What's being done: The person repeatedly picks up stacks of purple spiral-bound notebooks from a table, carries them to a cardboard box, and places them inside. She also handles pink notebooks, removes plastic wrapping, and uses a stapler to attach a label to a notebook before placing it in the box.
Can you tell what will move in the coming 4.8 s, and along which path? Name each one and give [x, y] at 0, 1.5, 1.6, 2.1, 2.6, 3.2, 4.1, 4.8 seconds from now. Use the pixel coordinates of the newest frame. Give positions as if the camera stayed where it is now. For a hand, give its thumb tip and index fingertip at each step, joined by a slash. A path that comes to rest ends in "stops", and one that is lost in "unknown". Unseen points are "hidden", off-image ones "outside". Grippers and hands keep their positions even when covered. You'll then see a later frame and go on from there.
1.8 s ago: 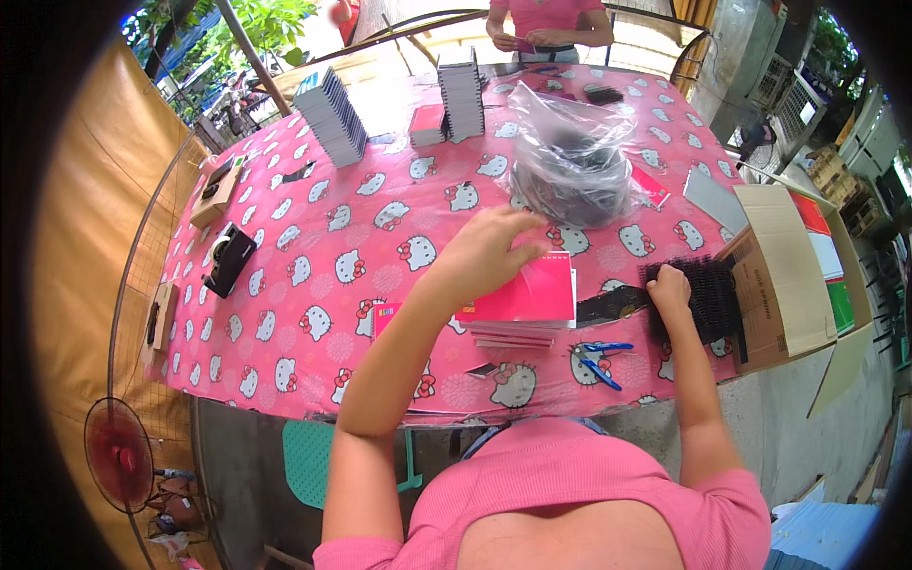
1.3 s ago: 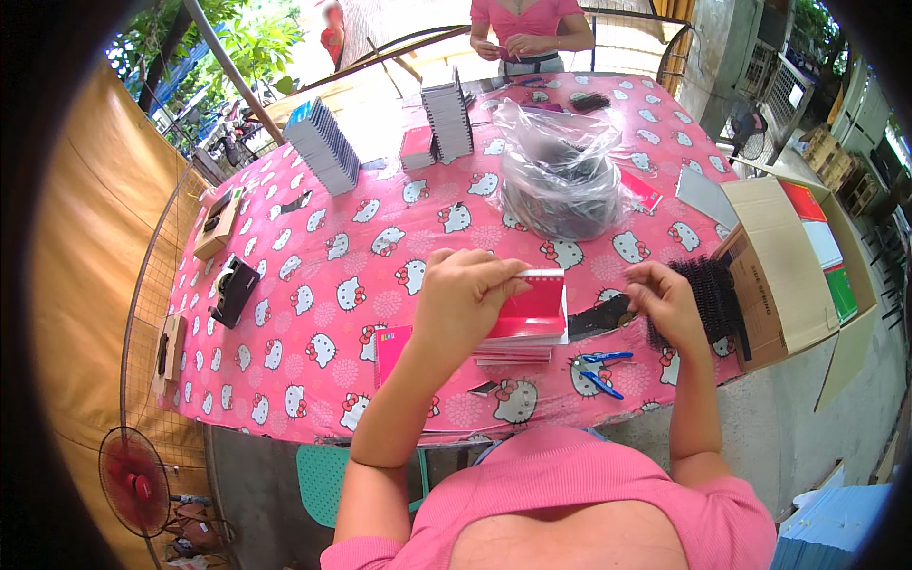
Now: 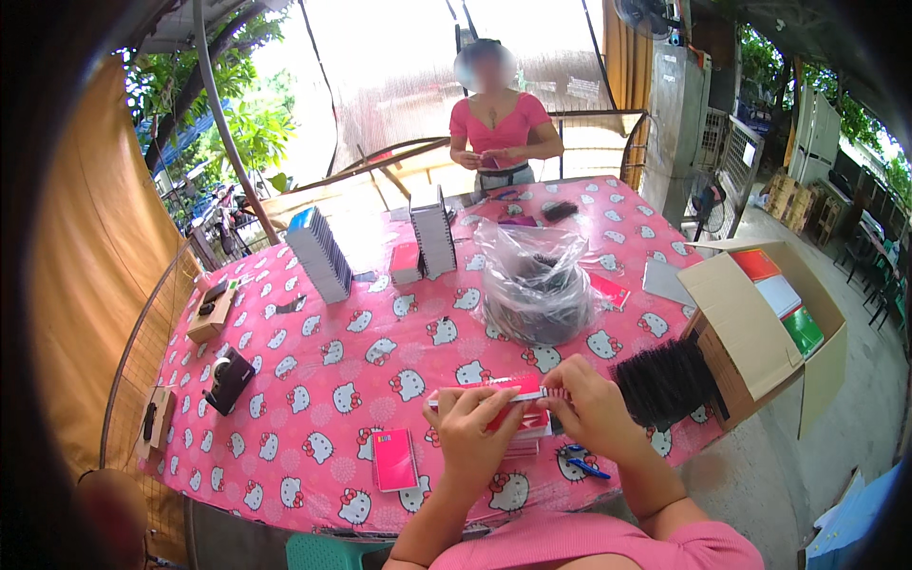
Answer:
black spiral coil: [559, 390] [536, 392] [530, 389] [503, 393] [488, 391] [482, 390] [487, 395] [497, 395]
left hand: [520, 408]/[512, 394] [525, 402]/[517, 376] [520, 399]/[505, 365] [492, 400]/[450, 366] [477, 410]/[465, 389] [463, 406]/[448, 384] [474, 405]/[466, 384] [480, 408]/[475, 390]
right hand: [543, 400]/[551, 388] [548, 410]/[549, 390] [543, 409]/[544, 386] [522, 418]/[524, 386] [505, 429]/[511, 394] [491, 415]/[499, 389] [493, 421]/[502, 394] [499, 421]/[498, 380]

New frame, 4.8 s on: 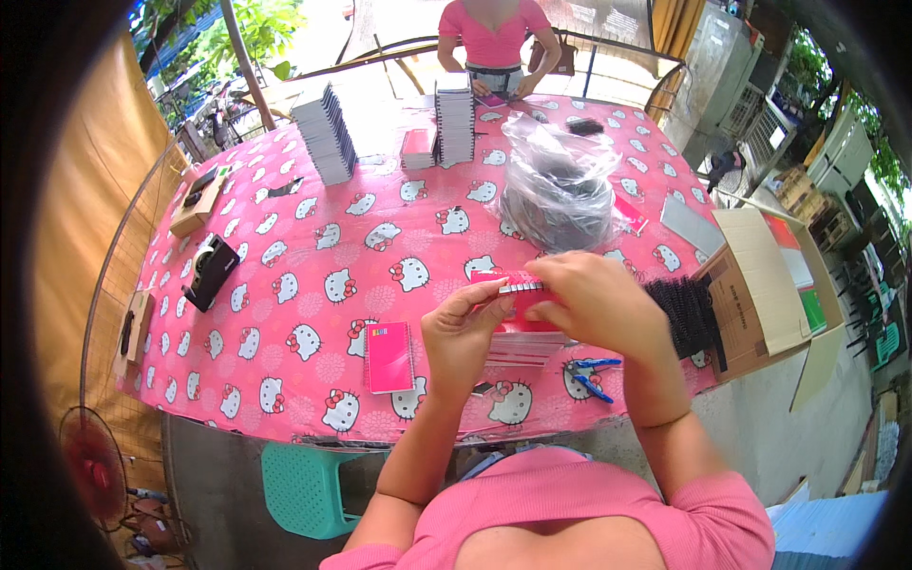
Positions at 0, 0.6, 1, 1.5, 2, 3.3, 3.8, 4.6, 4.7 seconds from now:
pink notebook: [530, 302] [552, 294] [557, 232] [558, 213] [567, 226] [529, 128] [542, 117] [535, 125] [535, 126]
black spiral coil: [536, 286] [559, 278] [559, 216] [542, 186] [543, 183] [539, 119] [548, 114] [538, 128] [538, 130]
blue-handled pliers: [589, 373] [575, 373] [643, 320] [577, 154] [554, 162] [591, 161] [561, 154] [582, 125] [580, 126]
left hand: [506, 302]/[502, 280] [510, 286]/[501, 275] [527, 232]/[504, 234] [535, 191]/[521, 166] [532, 192]/[523, 173] [518, 134]/[514, 122] [522, 133]/[527, 120] [509, 149]/[513, 148] [510, 151]/[513, 150]
right hand: [535, 318]/[538, 269] [576, 387]/[590, 358] [630, 335]/[637, 312] [564, 183]/[580, 146] [550, 190]/[550, 155] [582, 173]/[594, 152] [563, 153]/[553, 157] [576, 135]/[585, 118] [574, 137]/[582, 118]

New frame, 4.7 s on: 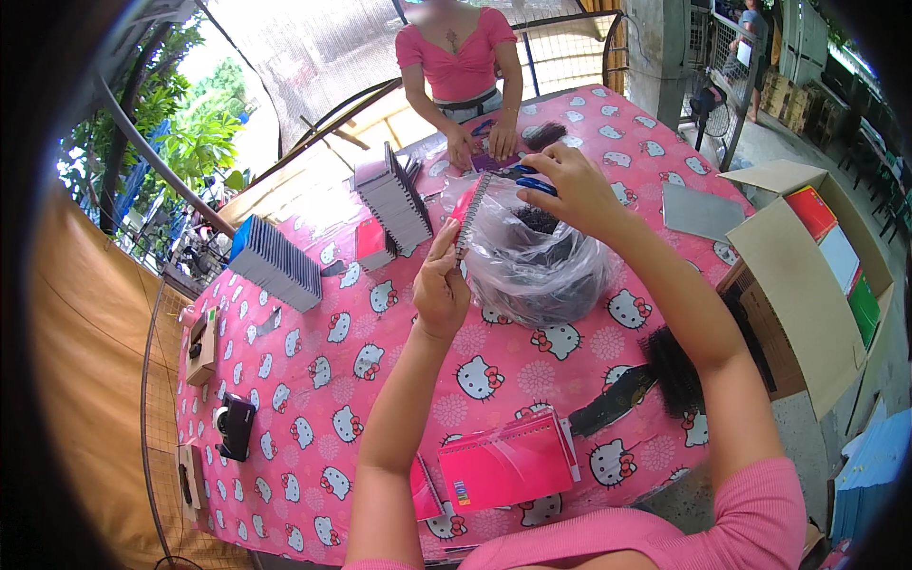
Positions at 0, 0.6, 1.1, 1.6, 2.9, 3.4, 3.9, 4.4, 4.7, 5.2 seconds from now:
pink notebook: [466, 211] [481, 209] [496, 221] [495, 225] hidden hidden hidden hidden hidden hidden
black spiral coil: [472, 214] [486, 212] [503, 220] [504, 224] hidden hidden hidden hidden hidden hidden
blue-handled pliers: [526, 177] [541, 184] [559, 194] [558, 193] hidden hidden hidden hidden hidden [602, 445]
left hand: [448, 257]/[449, 259] [459, 255]/[461, 259] [473, 255]/[476, 257] [478, 256]/[481, 258] [404, 541]/[379, 541] unknown
right hand: [523, 196]/[526, 163] [538, 201]/[540, 173] [550, 212]/[571, 196] [551, 209]/[564, 183] unknown

